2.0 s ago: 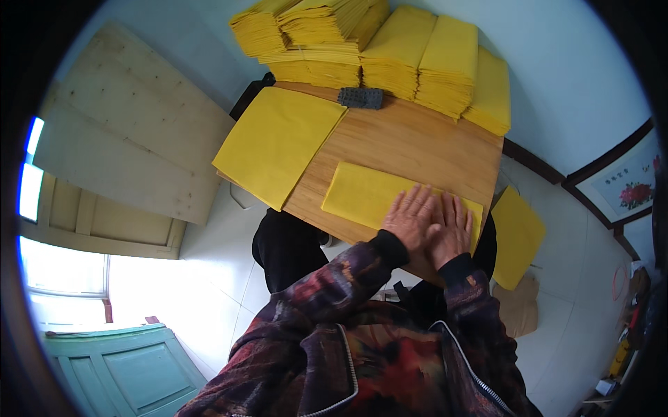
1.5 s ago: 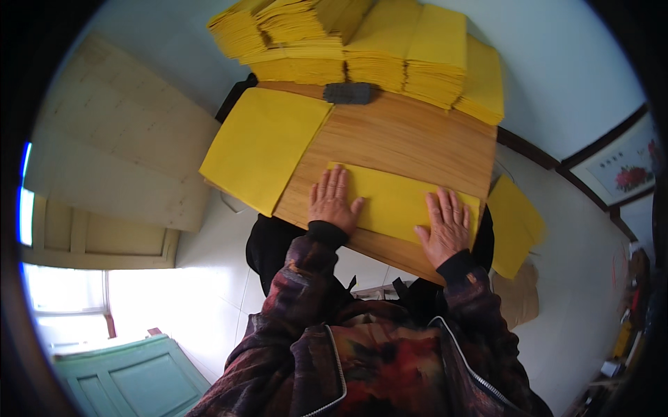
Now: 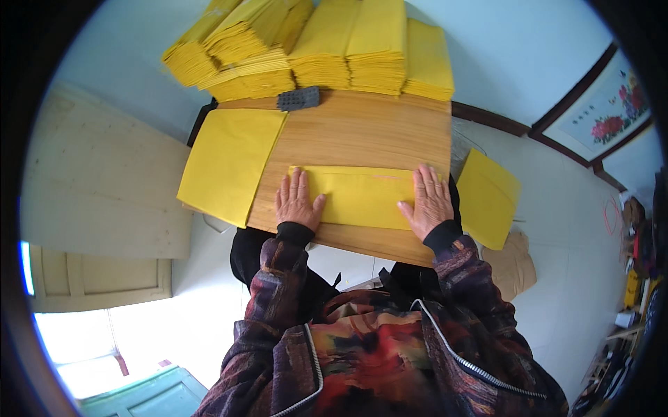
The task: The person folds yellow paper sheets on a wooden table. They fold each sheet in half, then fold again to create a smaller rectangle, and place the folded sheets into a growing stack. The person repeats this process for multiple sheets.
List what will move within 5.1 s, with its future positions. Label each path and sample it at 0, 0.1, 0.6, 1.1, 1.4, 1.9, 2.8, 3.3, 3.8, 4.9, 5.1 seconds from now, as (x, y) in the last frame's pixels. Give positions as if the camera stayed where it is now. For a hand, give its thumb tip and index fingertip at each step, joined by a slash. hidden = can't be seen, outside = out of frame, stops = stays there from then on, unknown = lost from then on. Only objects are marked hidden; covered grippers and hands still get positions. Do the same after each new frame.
folded yellow paper bundle: (362, 196) (362, 196) (362, 196) (360, 202) (349, 207) (343, 219) (343, 172) (343, 175) (333, 163) (353, 204) (353, 204)
left hand: (320, 197)/(301, 173) (337, 194)/(318, 166) (328, 198)/(309, 172) (312, 237)/(301, 228) (340, 234)/(341, 237) (345, 232)/(341, 221) (331, 205)/(328, 186) (328, 203)/(327, 189) (323, 198)/(324, 188) (328, 237)/(331, 226) (333, 206)/(329, 179)
right hand: (402, 205)/(419, 171) (403, 204)/(420, 171) (408, 204)/(422, 169) (400, 205)/(406, 171) (380, 207)/(382, 175) (363, 222)/(363, 212) (356, 201)/(350, 188) (356, 203)/(348, 189) (356, 206)/(351, 185) (383, 184)/(385, 159) (362, 202)/(365, 176)

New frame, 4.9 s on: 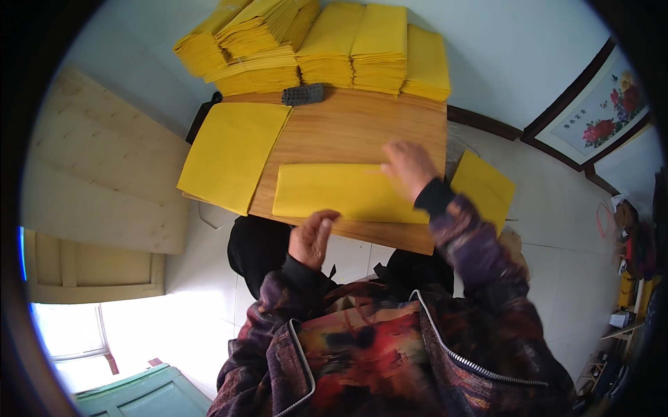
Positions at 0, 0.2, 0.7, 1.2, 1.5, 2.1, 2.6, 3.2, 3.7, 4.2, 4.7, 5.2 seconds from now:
folded yellow paper bundle: (353, 193) (353, 193) (353, 193) (353, 193) (353, 193) (353, 193) (353, 193) (353, 193) (353, 193) (363, 191) (369, 207) (357, 200)
left hand: (329, 224)/(332, 214) (335, 196)/(331, 170) (329, 197)/(314, 169) (331, 197)/(318, 176) (371, 195)/(357, 167) (318, 195)/(302, 168) (329, 190)/(312, 164) (307, 186)/(291, 165) (318, 192)/(302, 169) (322, 187)/(319, 158) (335, 215)/(328, 198) (329, 224)/(326, 209)
right hand: (383, 176)/(384, 153) (363, 193)/(366, 168) (365, 199)/(379, 167) (382, 200)/(394, 167) (383, 196)/(394, 164) (321, 206)/(332, 172) (398, 198)/(420, 167) unknown

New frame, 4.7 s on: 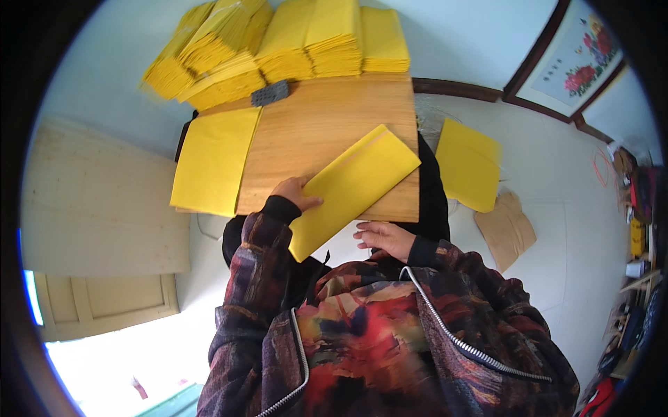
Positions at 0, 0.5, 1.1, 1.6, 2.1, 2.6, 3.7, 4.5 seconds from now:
folded yellow paper bundle: (349, 188) (330, 180) (320, 128) (316, 125) (338, 170) (323, 162) stops
left hand: (319, 202)/(310, 186) (309, 209)/(305, 196) (315, 159)/(310, 142) (314, 154)/(312, 143) (329, 170)/(331, 161) (304, 147)/(299, 129) (310, 183)/(286, 163) (247, 199)/(244, 191)
right hand: (363, 234)/(357, 230) (342, 212)/(338, 213) (344, 155)/(341, 144) (344, 153)/(342, 147) (352, 177)/(350, 179) (344, 213)/(344, 208) (321, 174)/(313, 152) (381, 118)/(380, 111)

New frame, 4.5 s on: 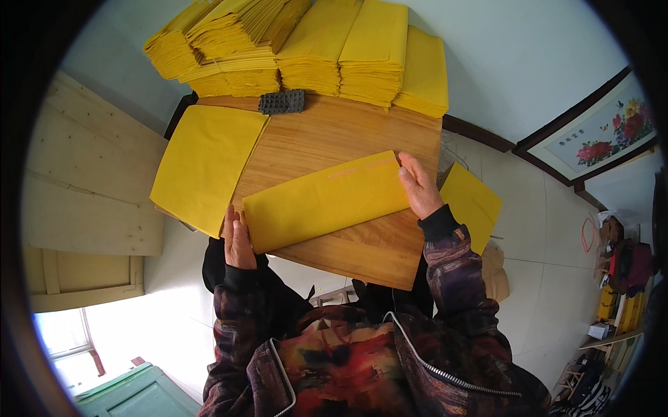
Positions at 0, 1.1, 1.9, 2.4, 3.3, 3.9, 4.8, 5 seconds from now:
right hand: (401, 168)/(399, 154) (402, 166)/(398, 153) (370, 181)/(369, 156) (354, 186)/(351, 162) (321, 201)/(326, 172) (431, 208)/(441, 194) (364, 200)/(364, 174) (382, 194)/(392, 166)

